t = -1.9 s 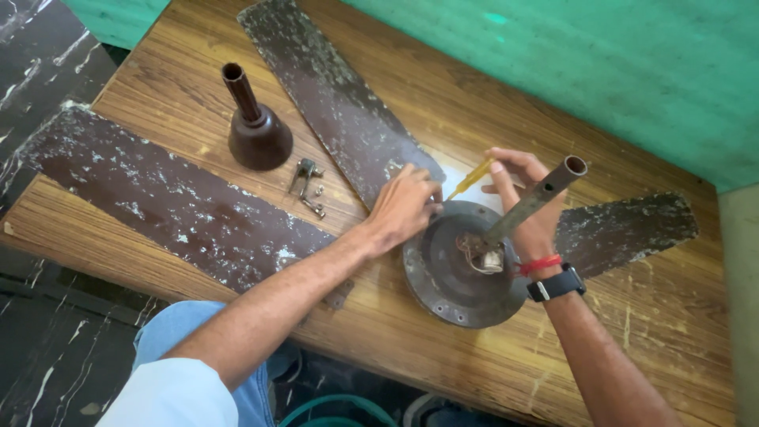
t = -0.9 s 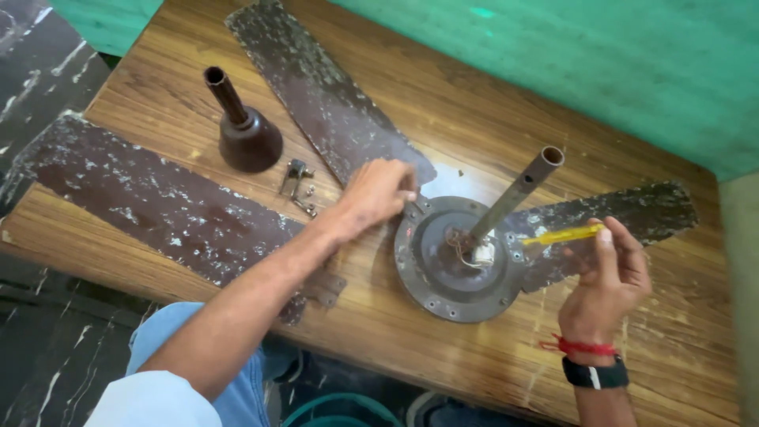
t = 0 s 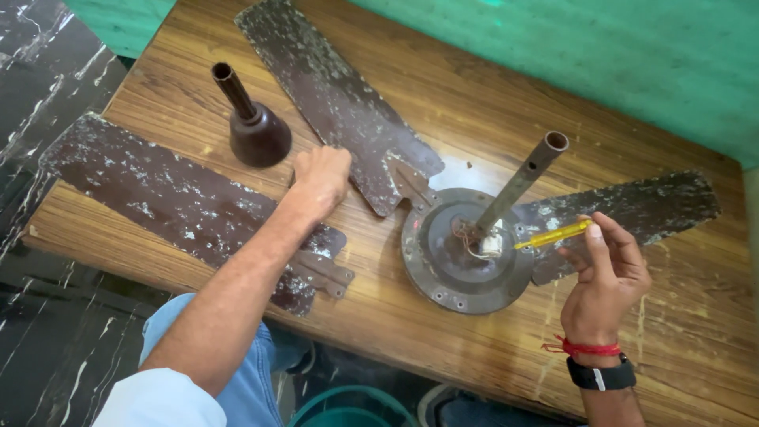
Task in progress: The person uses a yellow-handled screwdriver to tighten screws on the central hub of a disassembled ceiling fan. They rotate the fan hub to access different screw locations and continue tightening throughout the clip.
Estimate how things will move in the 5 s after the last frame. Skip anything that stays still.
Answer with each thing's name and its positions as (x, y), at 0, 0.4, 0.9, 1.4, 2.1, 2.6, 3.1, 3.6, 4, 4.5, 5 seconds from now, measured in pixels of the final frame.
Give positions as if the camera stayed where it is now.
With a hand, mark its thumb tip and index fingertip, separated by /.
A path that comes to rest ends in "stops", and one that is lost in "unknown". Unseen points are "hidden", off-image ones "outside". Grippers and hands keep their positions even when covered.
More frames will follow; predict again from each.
yellow-handled screwdriver: (549, 237) (549, 238) (545, 257) (528, 260) (479, 255) (431, 171) (429, 175) (428, 175) (431, 175) hidden hidden
left hand: (334, 177)/(340, 171) (331, 181)/(337, 171) (334, 185)/(335, 174) (380, 205)/(376, 195) (464, 277)/(473, 257) (428, 181)/(439, 166) (424, 185)/(434, 165) (426, 184)/(438, 159) (428, 186)/(438, 160) (431, 191)/(430, 174) (426, 200)/(427, 186)
right hand: (594, 229)/(599, 214) (593, 231)/(597, 217) (582, 233)/(581, 218) (565, 241)/(568, 229) (508, 264)/(517, 247) (517, 256)/(518, 245) (523, 255)/(523, 243) (520, 255)/(520, 243) (509, 250)/(513, 238) (450, 179)/(429, 155) (439, 172)/(443, 171)

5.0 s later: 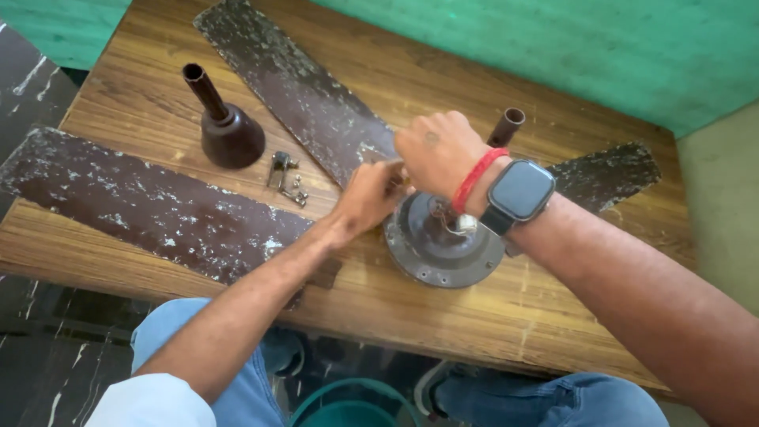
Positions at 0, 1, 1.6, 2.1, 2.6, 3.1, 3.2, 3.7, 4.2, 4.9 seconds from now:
left hand: (405, 189)/(405, 176) (374, 187)/(391, 188) (378, 185)/(387, 190) (375, 184)/(384, 193) (369, 185)/(380, 198) stops
right hand: (416, 161)/(419, 160) (402, 167)/(408, 171) (406, 172)/(410, 172) (410, 162)/(414, 163) (413, 162)/(418, 166) (422, 161)/(422, 165) (420, 160)/(423, 166) (422, 164)/(424, 165) (421, 167)/(421, 165) (427, 163)/(420, 165)

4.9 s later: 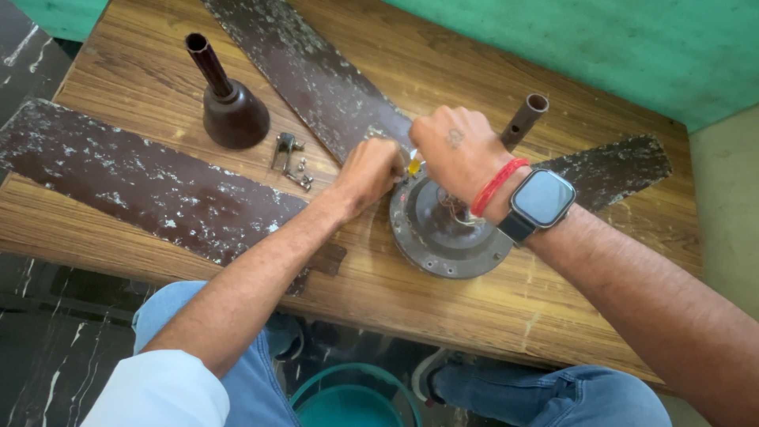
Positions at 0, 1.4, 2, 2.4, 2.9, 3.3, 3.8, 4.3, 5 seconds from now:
right hand: (437, 147)/(430, 148) (430, 147)/(423, 150) (431, 148)/(425, 147) (434, 147)/(433, 152) (430, 149)/(424, 151) (435, 149)/(430, 153) (432, 147)/(428, 148) (420, 154)/(425, 154) (427, 147)/(423, 150)

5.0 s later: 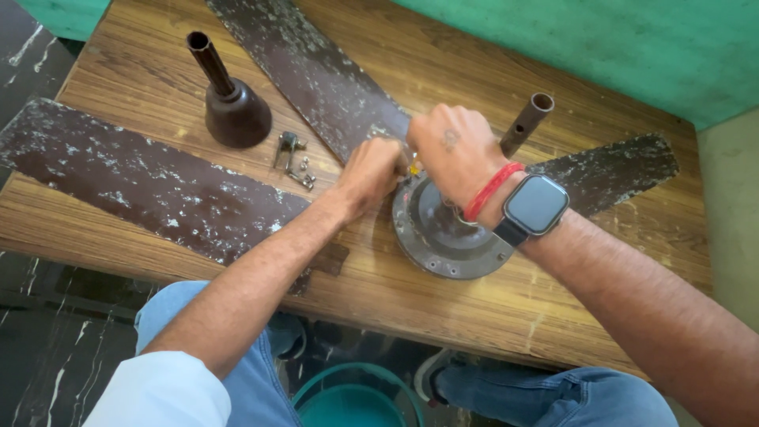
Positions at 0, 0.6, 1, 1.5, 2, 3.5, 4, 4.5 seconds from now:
left hand: (381, 168)/(392, 179) (372, 163)/(389, 179) (378, 164)/(394, 176) (382, 167)/(391, 178) (371, 164)/(389, 179) (378, 163)/(393, 177) (378, 167)/(390, 179) (391, 153)/(393, 178)

